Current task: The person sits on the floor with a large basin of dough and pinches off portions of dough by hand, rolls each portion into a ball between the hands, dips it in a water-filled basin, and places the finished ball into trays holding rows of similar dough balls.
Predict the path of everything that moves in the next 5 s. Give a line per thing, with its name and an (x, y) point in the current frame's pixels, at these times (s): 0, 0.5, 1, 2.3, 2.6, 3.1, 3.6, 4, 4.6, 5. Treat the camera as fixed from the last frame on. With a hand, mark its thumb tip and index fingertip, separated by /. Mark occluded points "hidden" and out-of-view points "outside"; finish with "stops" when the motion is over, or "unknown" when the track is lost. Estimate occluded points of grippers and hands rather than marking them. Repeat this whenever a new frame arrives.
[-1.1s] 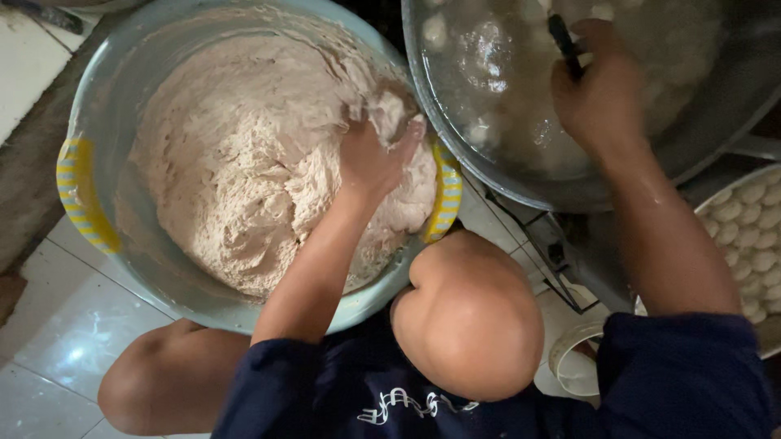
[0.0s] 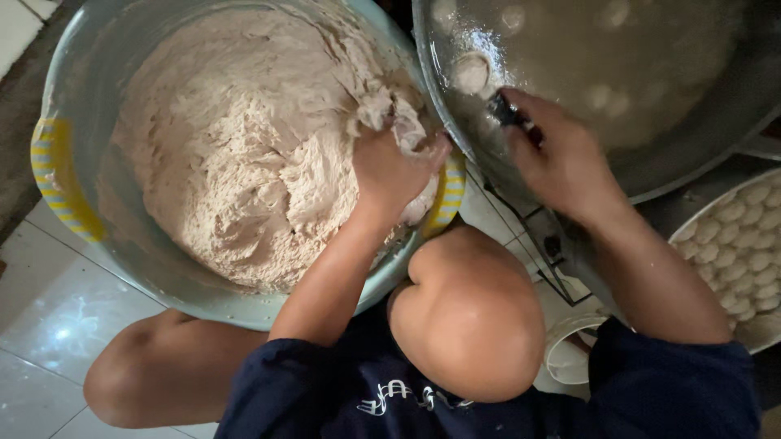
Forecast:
white scoop with black handle: (500, 106) (474, 150) (480, 122) (508, 98) (520, 103) (459, 173) (547, 41) (564, 47) (460, 160) (464, 144)
pale dough ball: hidden (418, 141) (453, 91) hidden hidden hidden hidden hidden hidden hidden
left hand: (442, 135)/(419, 120) (438, 136)/(426, 127) (435, 133)/(418, 116) (447, 147)/(420, 122) (433, 138)/(412, 120) (428, 151)/(428, 133) (406, 49)/(371, 63) (430, 118)/(417, 116) (430, 141)/(422, 122) (411, 115)/(401, 106)
right hand: (511, 134)/(508, 95) (490, 178)/(485, 139) (498, 151)/(488, 118) (519, 127)/(517, 84) (525, 133)/(524, 98) (472, 194)/(462, 158) (539, 55)/(544, 9) (552, 78)/(561, 37) (472, 181)/(465, 146) (484, 164)/(477, 129)

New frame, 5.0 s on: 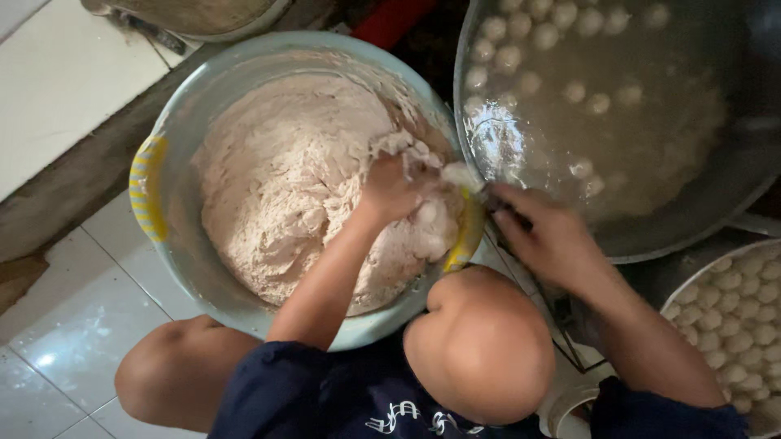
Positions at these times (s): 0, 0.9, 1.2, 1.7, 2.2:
white scoop with black handle: (487, 198) (514, 188) (496, 201) (478, 214) (544, 160)
pale dough ball: hidden (434, 183) (443, 190) (450, 186) hidden
left hand: (442, 170)/(433, 163) (461, 174)/(448, 178) (463, 184)/(452, 174) (463, 193)/(447, 179) (463, 183)/(447, 175)
right hand: (504, 216)/(499, 186) (521, 210)/(526, 185) (506, 225)/(507, 188) (491, 236)/(480, 202) (548, 186)/(555, 153)

